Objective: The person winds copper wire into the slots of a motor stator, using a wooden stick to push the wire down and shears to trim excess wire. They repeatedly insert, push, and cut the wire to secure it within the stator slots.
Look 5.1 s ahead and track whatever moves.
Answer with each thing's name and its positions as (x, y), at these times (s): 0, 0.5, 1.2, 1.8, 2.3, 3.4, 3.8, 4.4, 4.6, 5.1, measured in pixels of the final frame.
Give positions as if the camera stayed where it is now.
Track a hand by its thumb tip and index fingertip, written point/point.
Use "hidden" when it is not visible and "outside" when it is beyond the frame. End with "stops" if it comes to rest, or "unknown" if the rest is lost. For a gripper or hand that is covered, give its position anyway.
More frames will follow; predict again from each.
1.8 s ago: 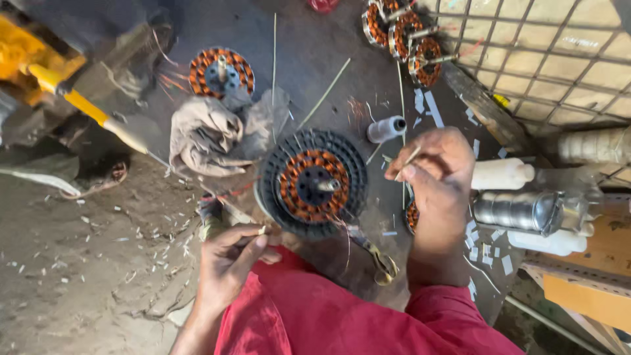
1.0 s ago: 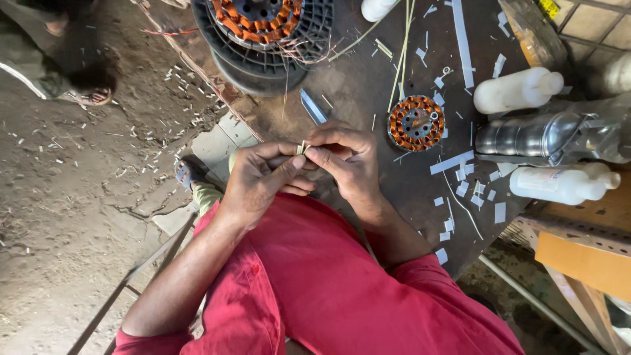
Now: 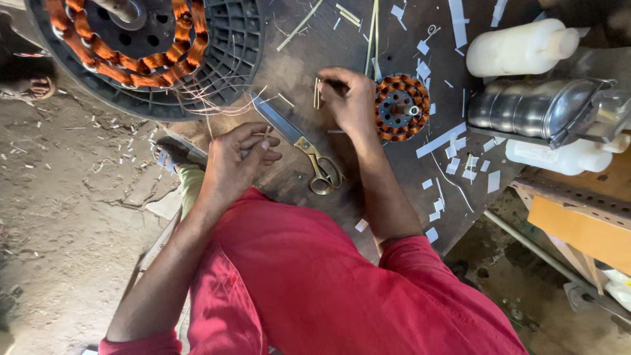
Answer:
large copper-wound stator: (128, 25) (128, 25) (128, 25) (128, 25) (128, 25) (188, 67) (178, 66) (189, 79) stops
round black ribbed plastic base: (148, 35) (148, 35) (148, 35) (148, 35) (148, 35) (200, 63) (190, 64) (195, 85) stops
brass-handled shears: (304, 146) (304, 146) (304, 146) (304, 146) hidden (349, 177) (293, 181) stops
short cream insulation sleeve: (266, 132) (268, 150) (290, 107) (235, 119) (234, 118) hidden hidden hidden hidden (337, 135)
short cream insulation sleeve: (317, 93) (294, 85) stops
left hand: (267, 145)/(269, 129) (231, 189)/(228, 166) (200, 200)/(200, 197) (188, 202)/(179, 191) (140, 165)/(97, 131) (222, 166)/(229, 145) (218, 183)/(213, 163) (238, 159)/(242, 147) (240, 143)/(244, 128) (249, 154)/(245, 145)
right hand: (321, 85)/(320, 72) (267, 148)/(264, 142) (300, 125)/(296, 118) (245, 117)/(236, 104) (241, 116)/(236, 107) (342, 136)/(335, 130) (234, 139)/(199, 120) (266, 119)/(271, 118) (269, 127)/(277, 128) (344, 132)/(347, 122)

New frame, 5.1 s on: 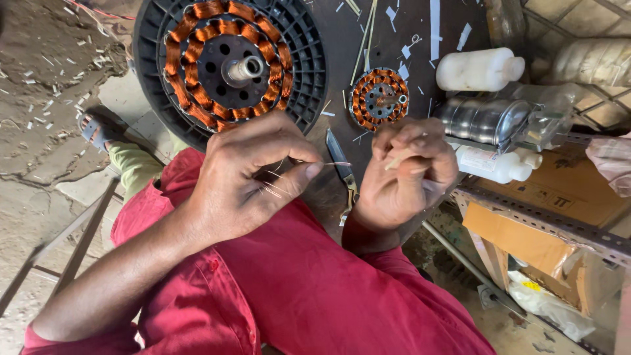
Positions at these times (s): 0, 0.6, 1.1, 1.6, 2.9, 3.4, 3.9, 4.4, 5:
short cream insulation sleeve: (396, 163) (370, 156) (371, 159) (370, 167) (368, 142) (350, 139) (341, 134) (343, 121) (403, 84)
left hand: (312, 169)/(312, 162) (320, 171)/(322, 162) (319, 173)/(322, 161) (324, 171)/(322, 159) (305, 153)/(312, 131) (295, 147)/(296, 130) (296, 146)/(291, 131) (279, 135)/(290, 118) (262, 151)/(268, 136)
right hand: (406, 163)/(406, 152) (378, 161)/(396, 143) (381, 164)/(399, 147) (372, 167)/(403, 159) (368, 148)/(409, 124) (350, 145)/(391, 117) (346, 136)/(394, 99) (345, 112)/(392, 72) (398, 80)/(428, 61)

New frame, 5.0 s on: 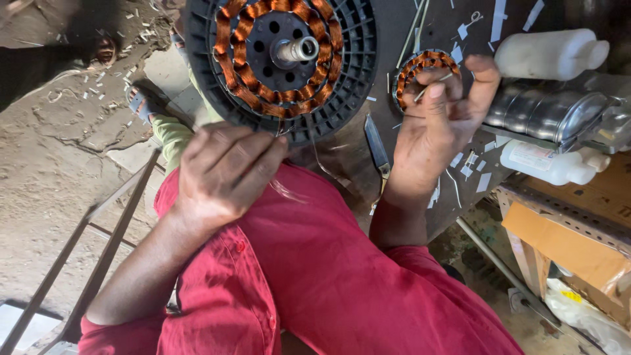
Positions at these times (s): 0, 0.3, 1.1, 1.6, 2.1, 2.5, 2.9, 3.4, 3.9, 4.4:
short cream insulation sleeve: (432, 87) hidden hidden hidden (391, 165) (387, 169) (388, 181) (378, 169) (348, 153) (317, 157)
left hand: (280, 153)/(286, 139) (282, 169)/(282, 153) (295, 147)/(304, 136) (323, 162)/(322, 159) (337, 187)/(340, 177) (334, 186)/(336, 177) (340, 177)/(341, 175) (325, 163)/(321, 157) (309, 149)/(315, 133) (302, 155)/(312, 146)
right hand: (426, 83)/(462, 62) (308, 136)/(295, 121) (324, 140)/(331, 145) (372, 168)/(378, 179) (390, 171)/(421, 146) (384, 176)/(415, 149) (385, 185)/(431, 164) (374, 168)/(423, 146) (347, 157)/(394, 126) (356, 187)/(383, 177)

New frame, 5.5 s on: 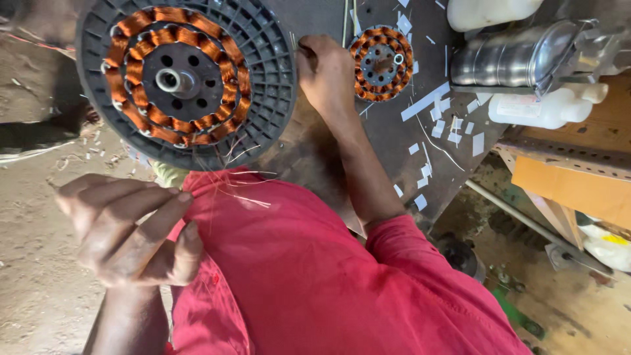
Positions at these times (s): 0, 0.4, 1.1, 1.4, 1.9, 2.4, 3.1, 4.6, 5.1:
short cream insulation sleeve: (293, 42) (314, 114) (320, 165) (324, 196) (362, 161) (345, 171) (349, 184) (252, 152) (243, 156)
left hand: (192, 216)/(188, 203) (221, 174)/(223, 156) (253, 187)/(257, 181) (264, 194)/(285, 178) (302, 200)/(301, 194) (297, 199)/(300, 191) (301, 201)/(303, 191) (258, 170)/(266, 164) (256, 170)/(242, 159)
right hand: (301, 53)/(306, 45) (307, 59)/(303, 38) (255, 166)/(260, 152) (296, 189)/(306, 182) (359, 175)/(358, 163) (343, 180)/(358, 143) (347, 188)/(378, 160) (313, 175)/(306, 166) (270, 237)/(281, 232)

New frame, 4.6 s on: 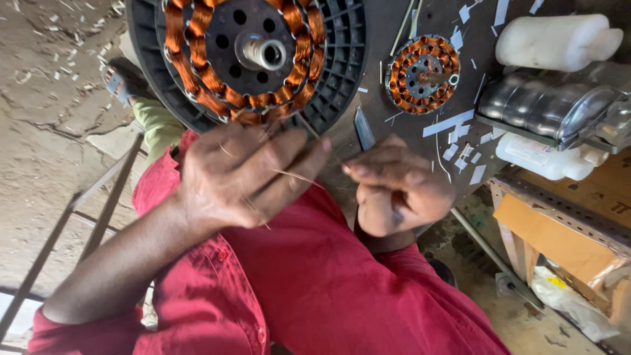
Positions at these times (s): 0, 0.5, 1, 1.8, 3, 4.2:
large copper-wound stator: (245, 47) (245, 47) (247, 39) (250, 77) stops
short cream insulation sleeve: (309, 127) (296, 139) stops
short cream insulation sleeve: hidden hidden hidden hidden (350, 130) (345, 199)
left hand: (307, 148)/(322, 145) (303, 147)/(296, 132) (302, 159)/(297, 150) (262, 209)/(273, 201) (299, 214)/(301, 205) (307, 229)/(310, 221)
right hand: (362, 168)/(367, 160) (312, 227)/(326, 226) (306, 126)/(313, 106) (273, 154)/(277, 142) (350, 128)/(359, 111) (348, 197)/(363, 179)

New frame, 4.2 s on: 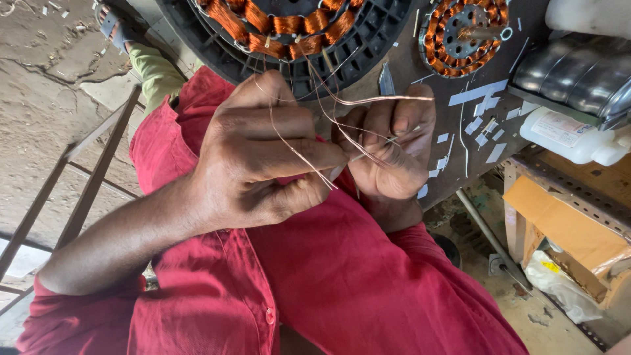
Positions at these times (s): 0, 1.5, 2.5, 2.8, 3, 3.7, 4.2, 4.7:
large copper-wound stator: (281, 10) (281, 10) (281, 10) (281, 10) (281, 10) (281, 10) (281, 10) (287, 24)
short cream insulation sleeve: (380, 148) (351, 134) (291, 111) (285, 114) (301, 104) hidden hidden hidden
left hand: (336, 179)/(341, 168) (308, 127)/(323, 106) (301, 109)/(280, 97) (274, 105)/(273, 96) (214, 108)/(217, 101) (266, 179)/(278, 176) (215, 128)/(152, 17) (292, 127)/outside
right hand: (382, 148)/(398, 130) (335, 133)/(353, 128) (270, 178)/(277, 160) (280, 198)/(287, 171) (305, 137)/(364, 56) outside outside (562, 6)/outside

